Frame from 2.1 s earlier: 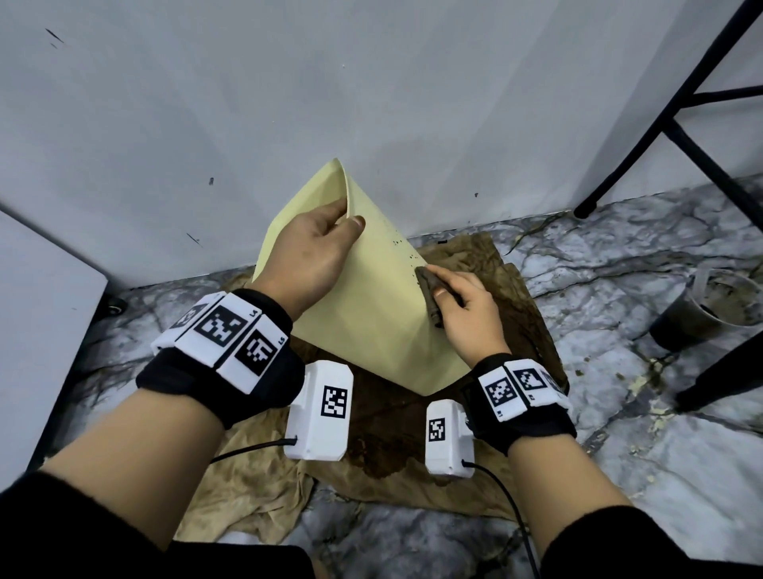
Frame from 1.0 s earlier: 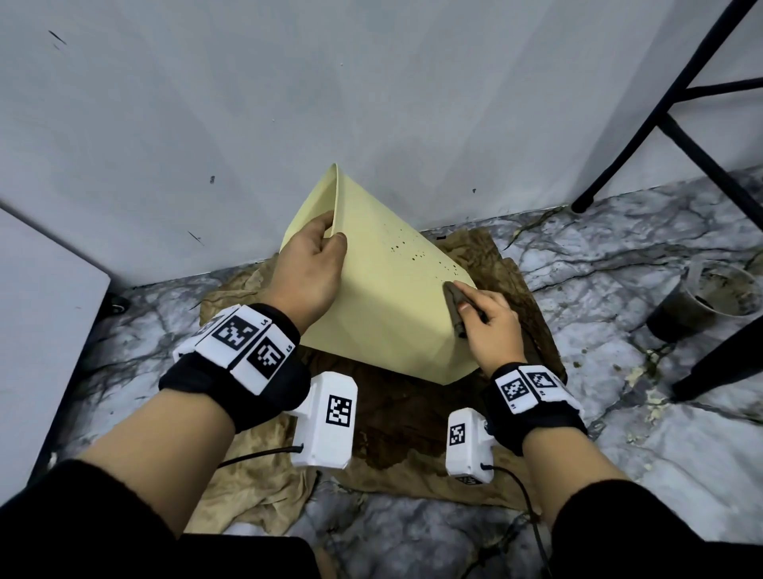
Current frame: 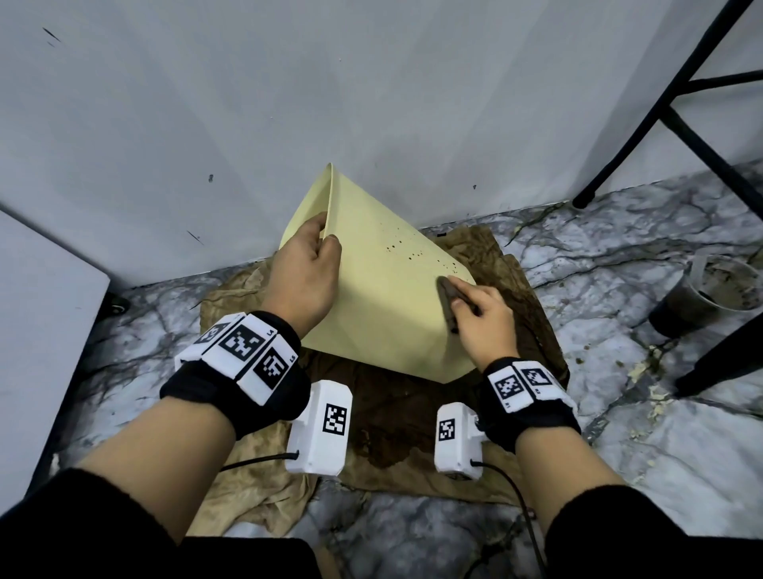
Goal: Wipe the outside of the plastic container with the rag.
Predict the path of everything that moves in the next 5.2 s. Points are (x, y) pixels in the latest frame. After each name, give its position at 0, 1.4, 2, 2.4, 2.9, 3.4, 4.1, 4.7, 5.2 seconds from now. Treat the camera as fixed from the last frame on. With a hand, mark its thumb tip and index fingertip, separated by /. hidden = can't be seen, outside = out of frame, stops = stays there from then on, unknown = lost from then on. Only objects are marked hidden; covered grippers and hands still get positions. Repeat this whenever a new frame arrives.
pale yellow plastic container: (376, 281) (372, 280) (366, 280) (364, 283) (371, 282) (372, 259) (382, 275) (373, 274) (374, 277)
small dark gray-brown rag: (449, 302) (450, 304) (375, 269) (416, 287) (465, 318) (399, 259) (477, 301) (374, 261) (462, 294)
left hand: (328, 234)/(331, 208) (347, 253)/(354, 219) (342, 252)/(349, 219) (339, 253)/(341, 219) (349, 257)/(354, 216) (357, 237)/(359, 213) (359, 253)/(366, 228) (354, 255)/(356, 227) (350, 254)/(356, 226)
right hand: (454, 296)/(447, 275) (454, 303)/(450, 279) (386, 273)/(376, 241) (422, 287)/(413, 260) (469, 317)/(464, 295) (406, 264)/(399, 229) (480, 304)/(479, 279) (387, 269)/(376, 233) (466, 298)/(462, 271)

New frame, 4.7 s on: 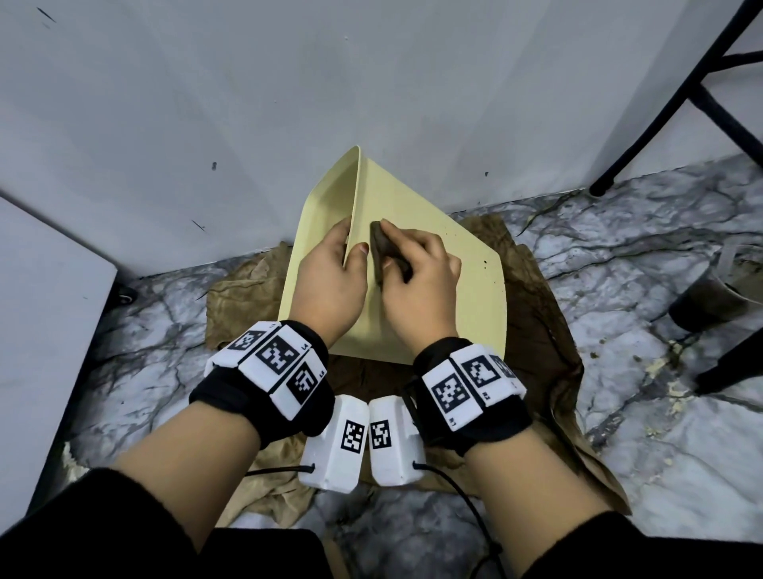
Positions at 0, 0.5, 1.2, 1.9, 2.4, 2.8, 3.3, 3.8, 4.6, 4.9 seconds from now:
small dark gray-brown rag: (381, 251) (473, 286) (453, 282) (410, 250) (494, 287) (407, 244) (451, 260) (480, 292) (415, 230) (465, 253)
left hand: (360, 244)/(362, 215) (356, 244)/(362, 214) (355, 234)/(352, 211) (360, 233)/(359, 208) (365, 237)/(364, 211) (363, 233)/(364, 210) (360, 233)/(360, 210) (353, 226)/(353, 201) (371, 225)/(374, 202) (360, 226)/(362, 202)
right hand: (395, 259)/(384, 221) (477, 289)/(473, 262) (459, 284)/(450, 255) (425, 254)/(411, 219) (500, 289)/(498, 263) (414, 249)/(405, 210) (459, 264)/(455, 233) (489, 298)/(486, 269) (428, 236)/(427, 197) (470, 258)/(472, 227)

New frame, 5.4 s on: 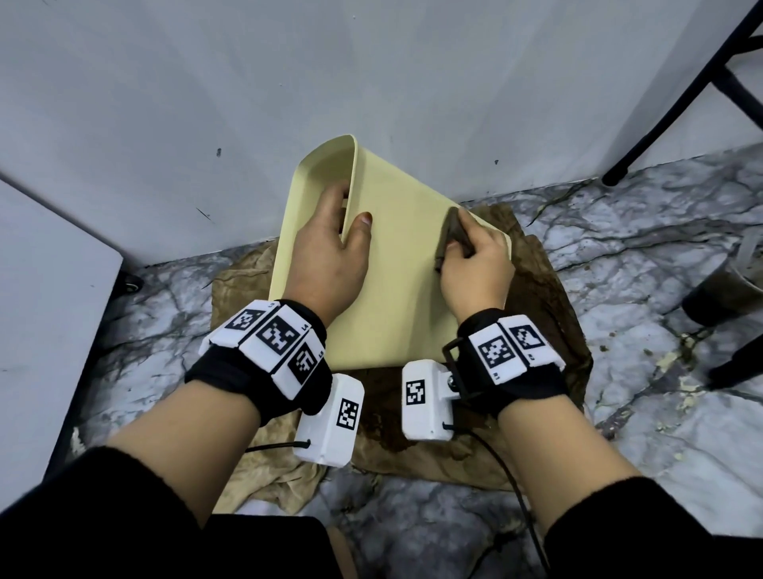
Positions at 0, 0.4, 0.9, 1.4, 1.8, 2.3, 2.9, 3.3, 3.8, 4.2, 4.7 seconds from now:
pale yellow plastic container: (383, 260) (384, 262) (384, 264) (380, 267) (386, 266) (378, 268) (391, 261) (393, 262) (390, 241) (385, 252) (377, 248)
small dark gray-brown rag: (451, 238) (400, 212) (393, 217) (473, 239) (506, 270) (387, 204) (495, 256) (493, 266) (432, 189) (412, 207) (392, 209)
left hand: (363, 212)/(364, 186) (364, 212)/(366, 179) (365, 194)/(371, 185) (348, 202)/(348, 182) (351, 201)/(354, 183) (357, 200)/(352, 180) (365, 192)/(366, 177) (363, 192)/(369, 181) (384, 200)/(389, 178) (381, 153)/(360, 138) (365, 178)/(363, 147)
right hand: (455, 239)/(456, 202) (409, 220)/(405, 179) (402, 226)/(396, 182) (485, 247)/(487, 214) (512, 274)/(519, 247) (401, 216)/(393, 169) (502, 264)/(506, 232) (499, 273)/(506, 242) (442, 192)/(439, 147) (426, 208)/(414, 165) (404, 204)/(387, 165)

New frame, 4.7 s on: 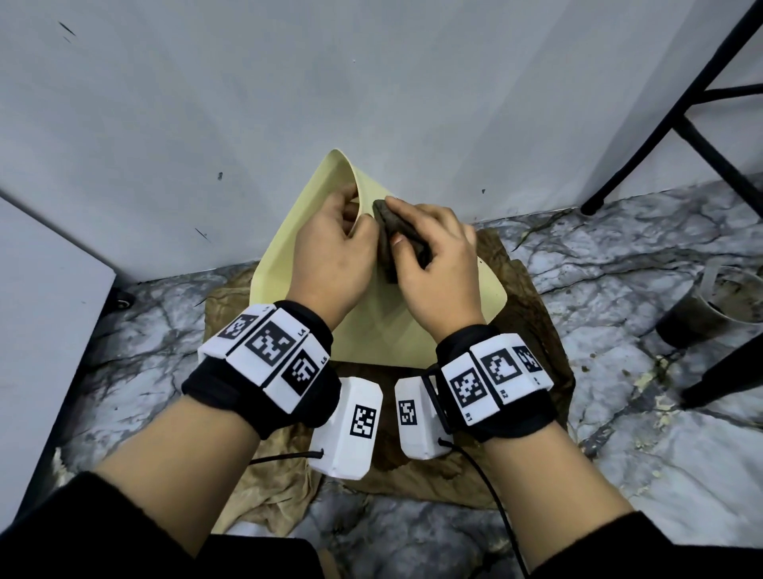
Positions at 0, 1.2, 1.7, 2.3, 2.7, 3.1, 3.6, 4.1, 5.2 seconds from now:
pale yellow plastic container: (374, 272) (377, 272) (373, 274) (366, 259) (357, 264) (358, 263) (362, 262) (363, 260) (373, 264)
small dark gray-brown rag: (389, 238) (399, 237) (479, 289) (451, 270) (373, 247) (473, 294) (372, 240) (462, 284) (392, 236)
left hand: (365, 209)/(363, 180) (375, 214)/(370, 190) (367, 221)/(361, 186) (370, 216)/(367, 187) (350, 219)/(349, 195) (349, 220)/(344, 195) (350, 220)/(349, 189) (344, 224)/(344, 183) (365, 223)/(377, 187)
right hand: (399, 233)/(385, 197) (410, 231)/(396, 199) (485, 282)/(479, 260) (455, 264)/(449, 234) (389, 243)/(375, 209) (478, 294)/(474, 272) (389, 238)/(376, 205) (470, 280)/(466, 260) (406, 231)/(396, 199)

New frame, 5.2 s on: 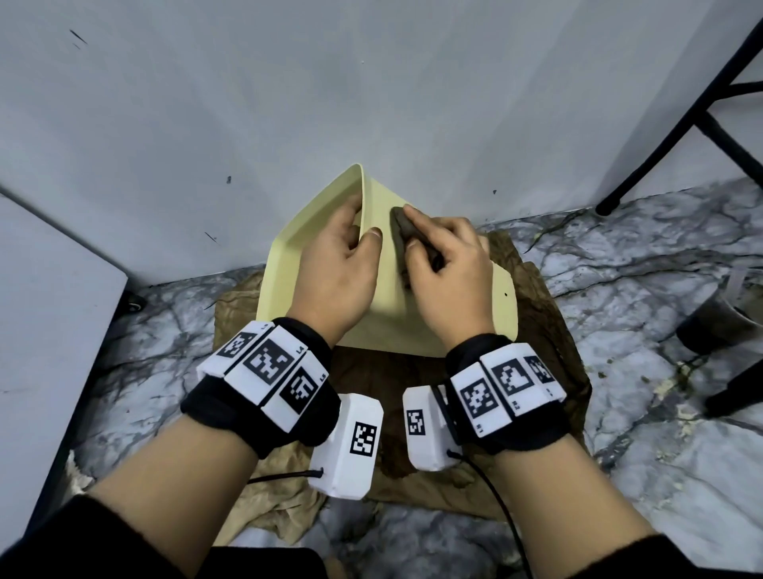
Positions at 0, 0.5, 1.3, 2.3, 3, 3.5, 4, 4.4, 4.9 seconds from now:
pale yellow plastic container: (383, 271) (380, 269) (385, 269) (402, 270) (403, 273) (405, 277) (406, 276) (406, 268) (410, 273)
small dark gray-brown rag: (403, 241) (488, 286) (386, 251) (510, 271) (390, 237) (472, 261) (515, 291) (459, 243) (450, 201)
left hand: (375, 229)/(387, 191) (354, 224)/(364, 179) (354, 208)/(357, 173) (379, 226)/(383, 188) (353, 211)/(355, 193) (360, 213)/(367, 196) (372, 209)/(380, 194) (395, 207)/(403, 190) (433, 223)/(447, 204)
right hand: (417, 237)/(407, 204) (493, 284)/(491, 260) (399, 247)/(385, 212) (512, 271)/(510, 243) (396, 234)/(387, 200) (481, 250)/(476, 228) (515, 279)/(510, 265) (467, 229)/(460, 205) (449, 174)/(437, 156)

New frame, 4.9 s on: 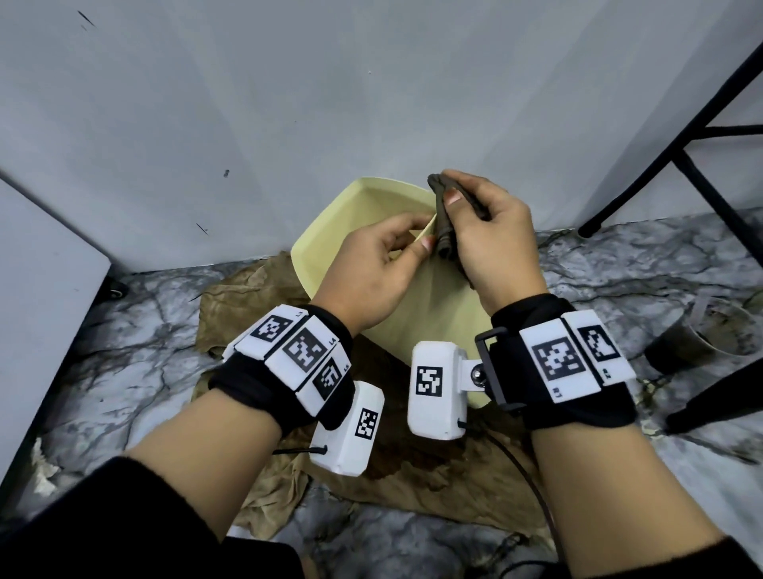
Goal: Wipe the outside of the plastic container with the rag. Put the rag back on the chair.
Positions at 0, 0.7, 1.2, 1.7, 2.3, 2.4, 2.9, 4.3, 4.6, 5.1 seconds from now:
pale yellow plastic container: (405, 281) (438, 296) (455, 311) (406, 270) (395, 285) (396, 285) (398, 293) stops
small dark gray-brown rag: (446, 215) (520, 234) (542, 261) (488, 274) (474, 282) (483, 281) (479, 256) (420, 240) (427, 182) outside
left hand: (430, 235)/(443, 218) (428, 272)/(406, 294) (395, 302)/(390, 294) (340, 288)/(342, 274) (330, 302)/(332, 287) (333, 303)/(330, 283) (452, 239)/(461, 215) (340, 192)/(364, 174) (367, 150)/(381, 137) outside
right hand: (447, 190)/(437, 171) (512, 229)/(512, 211) (527, 271)/(519, 266) (466, 279)/(465, 258) (451, 284)/(454, 262) (463, 275)/(481, 257) (474, 212)/(489, 206) (496, 199)/(480, 203) (483, 149)/(475, 154) outside

